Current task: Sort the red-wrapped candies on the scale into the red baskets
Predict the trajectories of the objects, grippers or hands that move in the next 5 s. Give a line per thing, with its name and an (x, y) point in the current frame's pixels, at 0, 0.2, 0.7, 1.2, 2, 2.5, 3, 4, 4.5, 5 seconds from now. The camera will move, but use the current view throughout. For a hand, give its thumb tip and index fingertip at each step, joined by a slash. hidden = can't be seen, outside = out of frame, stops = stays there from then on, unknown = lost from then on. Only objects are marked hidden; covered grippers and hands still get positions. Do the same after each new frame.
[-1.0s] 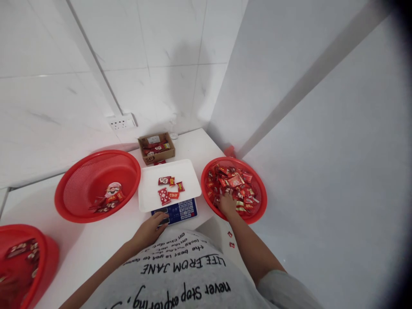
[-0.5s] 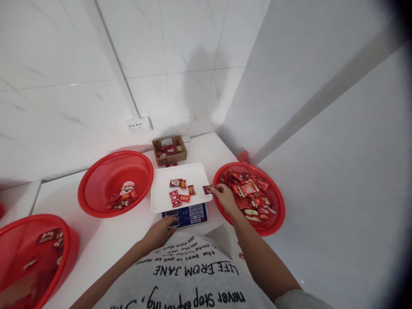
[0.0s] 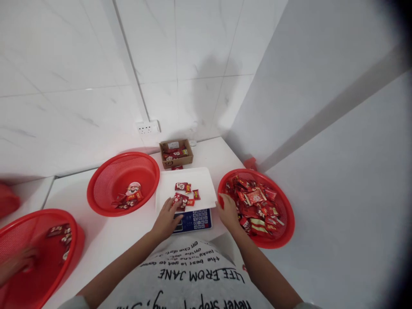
red plastic basket: (124, 184) (124, 184) (124, 184) (124, 184) (120, 209) (120, 210) stops
dark red candy: (182, 206) (182, 206) (182, 206) (182, 206) (182, 206) (182, 206) (182, 206) (158, 182) (153, 192) (149, 200)
red white-dotted candy packet: (180, 199) (180, 199) (180, 199) (180, 199) (180, 199) (180, 199) (180, 199) (160, 179) (155, 188) (152, 194)
left hand: (181, 214)/(181, 202) (191, 205)/(188, 190) (197, 201)/(197, 189) (165, 189)/(160, 179) (87, 217)/(65, 215) (87, 215)/(73, 213) (160, 202)/(159, 190) (164, 180)/(163, 178) (152, 191)/(154, 199) (159, 189)/(155, 180)
right hand: (217, 202)/(217, 194) (220, 211)/(222, 201) stops

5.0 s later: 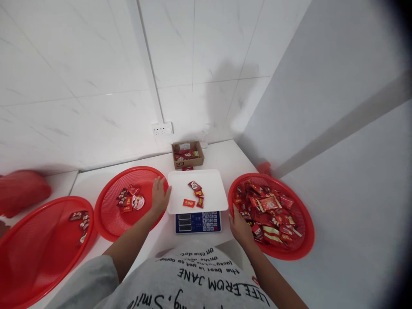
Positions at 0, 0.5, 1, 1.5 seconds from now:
dark red candy: (162, 195) (157, 203) stops
red white-dotted candy packet: (165, 190) (161, 197) stops
bunch of small red candies: (196, 194) (198, 190) (196, 185) (153, 186)
left hand: (170, 188)/(167, 179) (205, 205)/(205, 190) (199, 188)/(197, 185) (159, 184)/(156, 187)

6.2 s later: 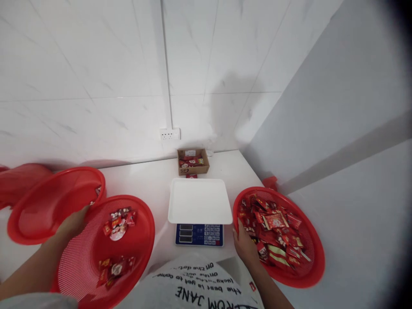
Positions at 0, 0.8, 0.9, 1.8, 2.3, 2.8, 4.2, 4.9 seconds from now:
red plastic basket: (105, 251) (110, 263) stops
red plastic basket: (58, 204) (122, 186) (123, 186) (137, 195) stops
dark red candy with cartoon face: hidden hidden hidden hidden hidden (246, 219) (211, 207) (211, 207)
small red candy: hidden hidden hidden hidden hidden hidden (199, 237) (190, 204)
left hand: (87, 218)/(90, 206) (86, 210)/(97, 204) (101, 203)/(107, 198) (160, 217)/(160, 208) (199, 235)/(202, 228) (208, 233)/(209, 228) (205, 239)/(200, 238) (199, 231)/(197, 227)
right hand: (235, 229)/(238, 219) (235, 230)/(238, 220) (235, 229)/(238, 220) (244, 230)/(249, 220) (244, 231)/(241, 225) (246, 215)/(241, 218) (200, 234)/(204, 241) unknown

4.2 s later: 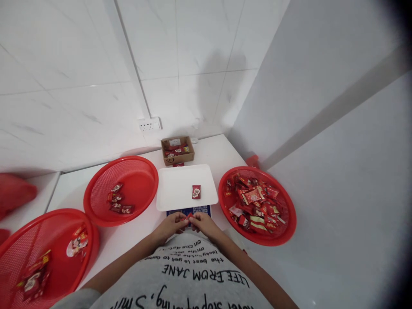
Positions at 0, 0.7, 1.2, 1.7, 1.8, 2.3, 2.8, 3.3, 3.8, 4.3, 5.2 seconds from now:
small red candy: (187, 221) (177, 192) stops
red wrapped candy: hidden hidden hidden hidden hidden (207, 207) (186, 196) (186, 196) (186, 196) hidden hidden
large red cartoon candy packet: hidden hidden hidden hidden (233, 201) (188, 217) (179, 217) (185, 216) (184, 223) (191, 196) (186, 189)
left hand: (191, 221)/(187, 221) (186, 215)/(185, 212) (186, 218)/(185, 215) (188, 215)/(189, 213) (191, 212)/(193, 210) (187, 216)/(187, 213) (179, 214)/(179, 213) (187, 224)/(186, 218) (182, 218)/(178, 221) (177, 211)/(175, 214) (180, 217)/(178, 218)

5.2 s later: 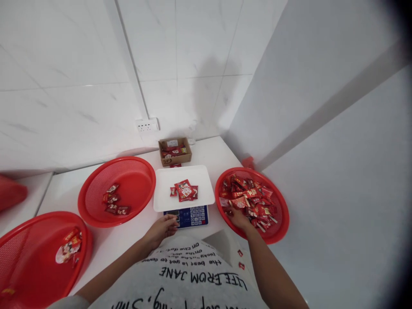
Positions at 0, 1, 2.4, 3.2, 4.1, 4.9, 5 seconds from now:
small red and white candy: hidden (193, 214) (194, 183) stops
orange-red candy: hidden (201, 211) (200, 199) (201, 197) (201, 197) (200, 196) (191, 202)
dark red and white candy: hidden (193, 222) (178, 223) (182, 222) (179, 203) (178, 204) (174, 200)
left hand: (178, 217)/(176, 218) (191, 214)/(193, 209) (179, 222)/(177, 215) (182, 218)/(180, 215) (181, 211)/(185, 201) (185, 206)/(187, 199) (187, 209)/(188, 204)
right hand: (228, 214)/(225, 210) (195, 209)/(194, 212) (201, 195)/(202, 194) (183, 221)/(186, 224) (189, 218)/(190, 220) (198, 200)/(199, 192) (190, 207)/(190, 197)

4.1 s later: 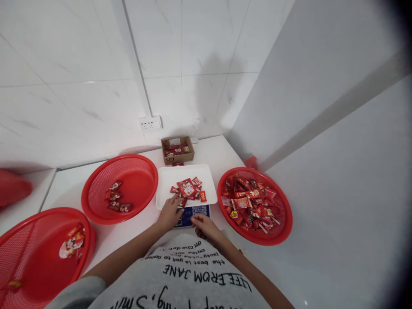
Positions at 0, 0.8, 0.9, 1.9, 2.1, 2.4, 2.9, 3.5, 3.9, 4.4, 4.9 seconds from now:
small red and white candy: (197, 182) (197, 182) (197, 182) (196, 181) (196, 181) (198, 181) (198, 189) (201, 199) (202, 204) (203, 205) (196, 211)
orange-red candy: (203, 196) (203, 196) (193, 201) (167, 220) (167, 220) (166, 220) (166, 221) (171, 221) (175, 213) (176, 208) (180, 215)
left hand: (183, 210)/(187, 200) (188, 205)/(189, 198) (189, 208)/(190, 203) (172, 218)/(173, 217) (173, 218)/(174, 217) (172, 218)/(172, 217) (174, 222)/(173, 218) (179, 214)/(178, 208) (180, 206)/(179, 199) (182, 200)/(180, 195) (191, 213)/(188, 215)
right hand: (191, 217)/(192, 219) (200, 199)/(201, 191) (192, 206)/(193, 196) (199, 187)/(199, 184) (196, 184)/(199, 182) (199, 184)/(200, 185) (197, 190)/(197, 186) (198, 200)/(196, 195) (200, 206)/(198, 200) (199, 205)/(198, 200) (184, 210)/(184, 205)

